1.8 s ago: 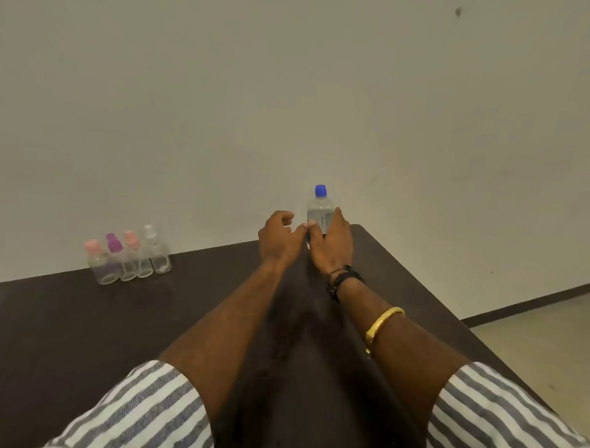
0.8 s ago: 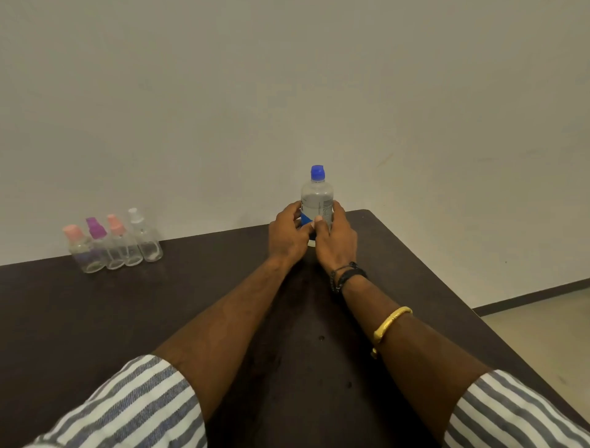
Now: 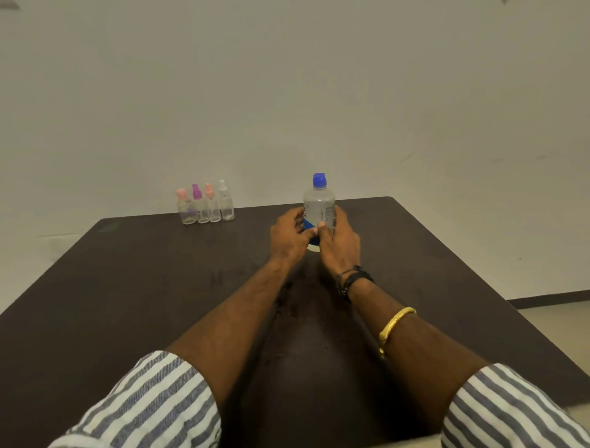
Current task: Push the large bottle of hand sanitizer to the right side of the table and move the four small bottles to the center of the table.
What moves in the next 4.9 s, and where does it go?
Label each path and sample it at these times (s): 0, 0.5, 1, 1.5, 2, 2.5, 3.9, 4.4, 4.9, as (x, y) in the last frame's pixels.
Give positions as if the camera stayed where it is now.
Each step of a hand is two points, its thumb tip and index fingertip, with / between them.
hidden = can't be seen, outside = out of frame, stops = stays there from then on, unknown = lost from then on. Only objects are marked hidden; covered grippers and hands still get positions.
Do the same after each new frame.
large clear sanitizer bottle with blue label: (319, 212) (316, 232) stops
blue bottle cap: (319, 180) (317, 200) stops
small wide bottle with pink cap: (186, 208) (186, 208) (186, 208) (186, 208) (186, 208) (186, 208) (165, 226) (151, 257) (147, 268)
small spray bottle with purple top: (200, 204) (200, 204) (200, 204) (200, 204) (200, 204) (200, 204) (186, 222) (176, 251) (176, 257)
small spray bottle with pink top: (212, 203) (212, 203) (212, 203) (212, 203) (212, 203) (212, 203) (194, 219) (184, 246) (183, 257)
small clear bottle for white sprayer: (226, 205) (226, 205) (226, 205) (226, 205) (226, 205) (226, 205) (215, 223) (213, 247) (214, 256)
white spray pump with tube: (222, 186) (222, 186) (222, 186) (222, 186) (222, 186) (222, 186) (211, 203) (208, 225) (211, 236)
left hand: (321, 228)/(306, 209) (317, 249)/(300, 228) (302, 242)/(288, 224) (244, 226)/(228, 206) (194, 220)/(165, 197) (196, 218)/(164, 197) (187, 233)/(179, 219) (176, 263)/(165, 245) (175, 272)/(165, 254)
right hand: (322, 221)/(329, 206) (320, 241)/(327, 225) (323, 244)/(341, 222) (250, 233)/(256, 211) (213, 213)/(222, 199) (210, 214)/(239, 192) (195, 231)/(206, 216) (192, 258)/(203, 238) (196, 266)/(205, 247)

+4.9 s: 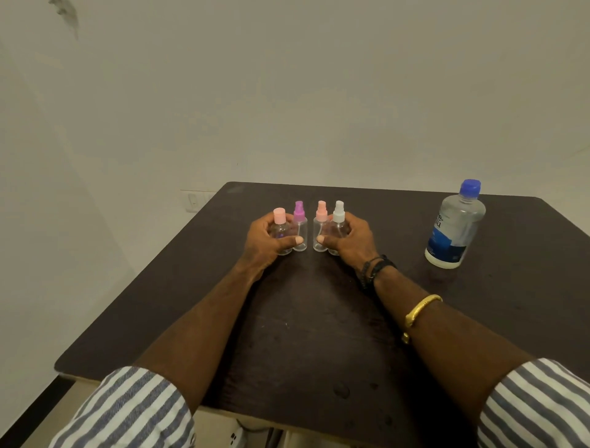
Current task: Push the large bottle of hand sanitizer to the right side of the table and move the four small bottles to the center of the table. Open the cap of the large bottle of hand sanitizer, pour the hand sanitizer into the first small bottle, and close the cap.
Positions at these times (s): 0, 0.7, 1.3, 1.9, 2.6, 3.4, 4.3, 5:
blue bottle cap: (470, 188) (470, 188) (470, 188) (470, 188) (470, 188) (471, 185) (503, 228) (495, 272)
small clear bottle for white sprayer: (337, 232) (335, 233) (348, 237) (372, 252) (365, 249) stops
white spray pump with tube: (339, 212) (337, 213) (353, 210) (375, 226) stops
left hand: (300, 240)/(291, 221) (302, 241)/(282, 212) (310, 204)/(294, 182) (374, 243)/(361, 219) (369, 202)/(363, 186) (474, 218)/(455, 194) (471, 233)/(431, 203) (462, 261)/(431, 228)
right hand: (318, 238)/(329, 221) (318, 241)/(333, 216) (336, 235)/(349, 218) (363, 246)/(372, 228) (371, 232)/(390, 209) (456, 185)/(479, 176) (494, 227)/(503, 220) (491, 271)/(499, 270)

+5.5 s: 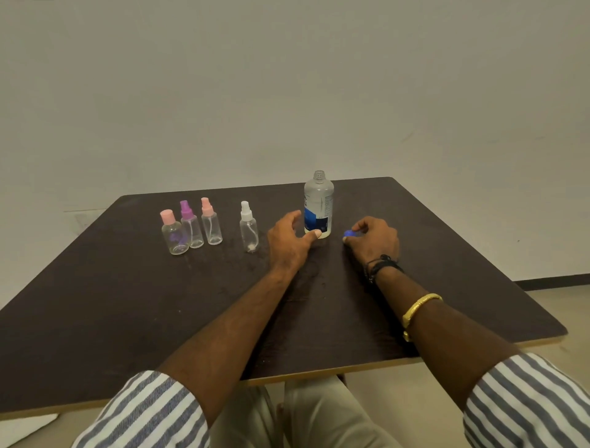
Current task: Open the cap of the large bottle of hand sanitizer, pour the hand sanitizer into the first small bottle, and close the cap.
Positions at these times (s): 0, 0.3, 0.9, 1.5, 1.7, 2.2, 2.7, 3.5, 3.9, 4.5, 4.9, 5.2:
left hand: (320, 230)/(296, 210) (309, 213)/(300, 198) (256, 205)/(252, 202) (256, 231)/(248, 222) (251, 230)/(247, 224) (251, 229)/(249, 224) (246, 232)/(250, 222) (253, 232)/(250, 223) stops
right hand: (344, 234)/(352, 230) (336, 210)/(342, 206) (265, 207)/(266, 207) (234, 216)/(246, 208) (237, 215)/(247, 207) (236, 213)/(245, 200) (240, 215)/(247, 195) (234, 219)/(245, 195) (243, 218)/(241, 191) (246, 217)/(241, 188) (240, 216)/(242, 191) (243, 219)/(237, 190)

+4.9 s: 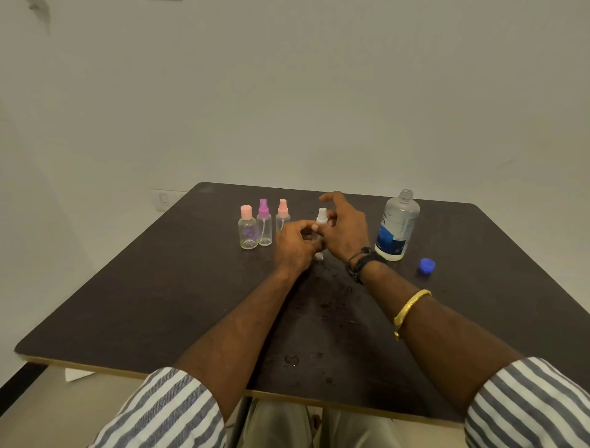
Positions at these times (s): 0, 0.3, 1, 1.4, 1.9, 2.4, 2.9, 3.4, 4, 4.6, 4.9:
large clear sanitizer bottle with blue label: (397, 227) (397, 227) (397, 227) (397, 227) (397, 227) (397, 227) (397, 227) (406, 223) (384, 222) (370, 230) (369, 230)
small clear bottle for white sprayer: (319, 243) (319, 242) (322, 240) (321, 240) (320, 240) (321, 240) (327, 238) (331, 240) (333, 240) stops
white spray pump with tube: (322, 217) (321, 216) (344, 184) (367, 200) (364, 252) (361, 258) stops
left hand: (328, 240)/(321, 230) (329, 239)/(322, 230) (329, 243)/(320, 228) (329, 243)/(318, 227) (329, 242)/(317, 225) (329, 243)/(316, 226) (336, 240)/(324, 224) (338, 243)/(330, 227) (341, 244)/(332, 228) (346, 242)/(337, 225) (347, 242)/(338, 227)
right hand: (316, 224)/(323, 199) (319, 228)/(318, 197) (347, 189)/(345, 164) (370, 195)/(368, 187) (358, 250)/(364, 246) (354, 257)/(362, 250) (381, 228)/(413, 208) (381, 223)/(419, 206) (368, 232)/(386, 197) (362, 234)/(361, 205) (365, 238)/(360, 206)

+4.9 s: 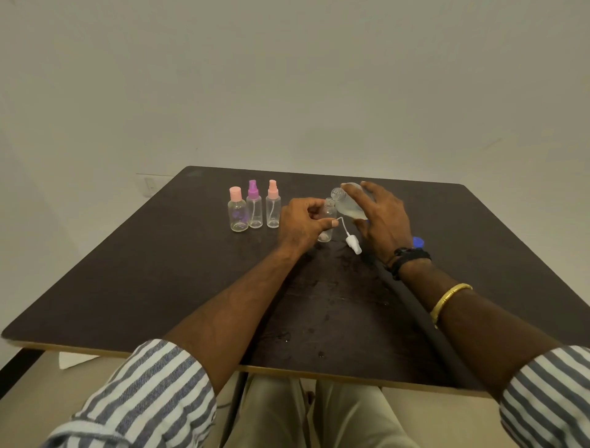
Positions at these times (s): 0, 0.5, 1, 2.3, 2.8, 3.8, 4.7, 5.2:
right hand: (355, 217)/(350, 185) (360, 216)/(349, 185) (367, 214)/(349, 185) (375, 211)/(351, 184) (375, 212)/(349, 184) (379, 209)/(352, 182) stops

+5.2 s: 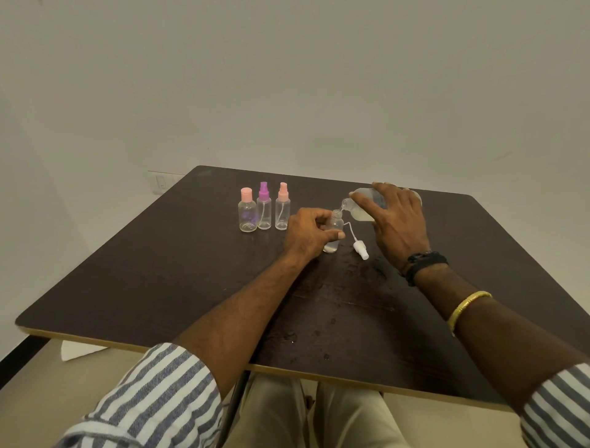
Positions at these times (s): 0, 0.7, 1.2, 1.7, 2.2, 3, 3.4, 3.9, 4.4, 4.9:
large clear sanitizer bottle with blue label: (374, 203) (372, 204) (371, 203) (370, 204) (375, 205) (390, 208) stops
white spray pump with tube: (360, 247) (360, 247) (360, 247) (360, 247) (360, 247) (360, 247) (360, 247) (359, 237) (369, 200) (371, 203)
right hand: (389, 219)/(360, 191) (387, 218)/(359, 191) (387, 218)/(359, 190) (379, 217)/(358, 191) (366, 215)/(380, 180) (365, 211)/(406, 184) (352, 222)/(361, 221) (357, 235)/(361, 231) (367, 202)/(368, 194) (368, 206)/(369, 198)

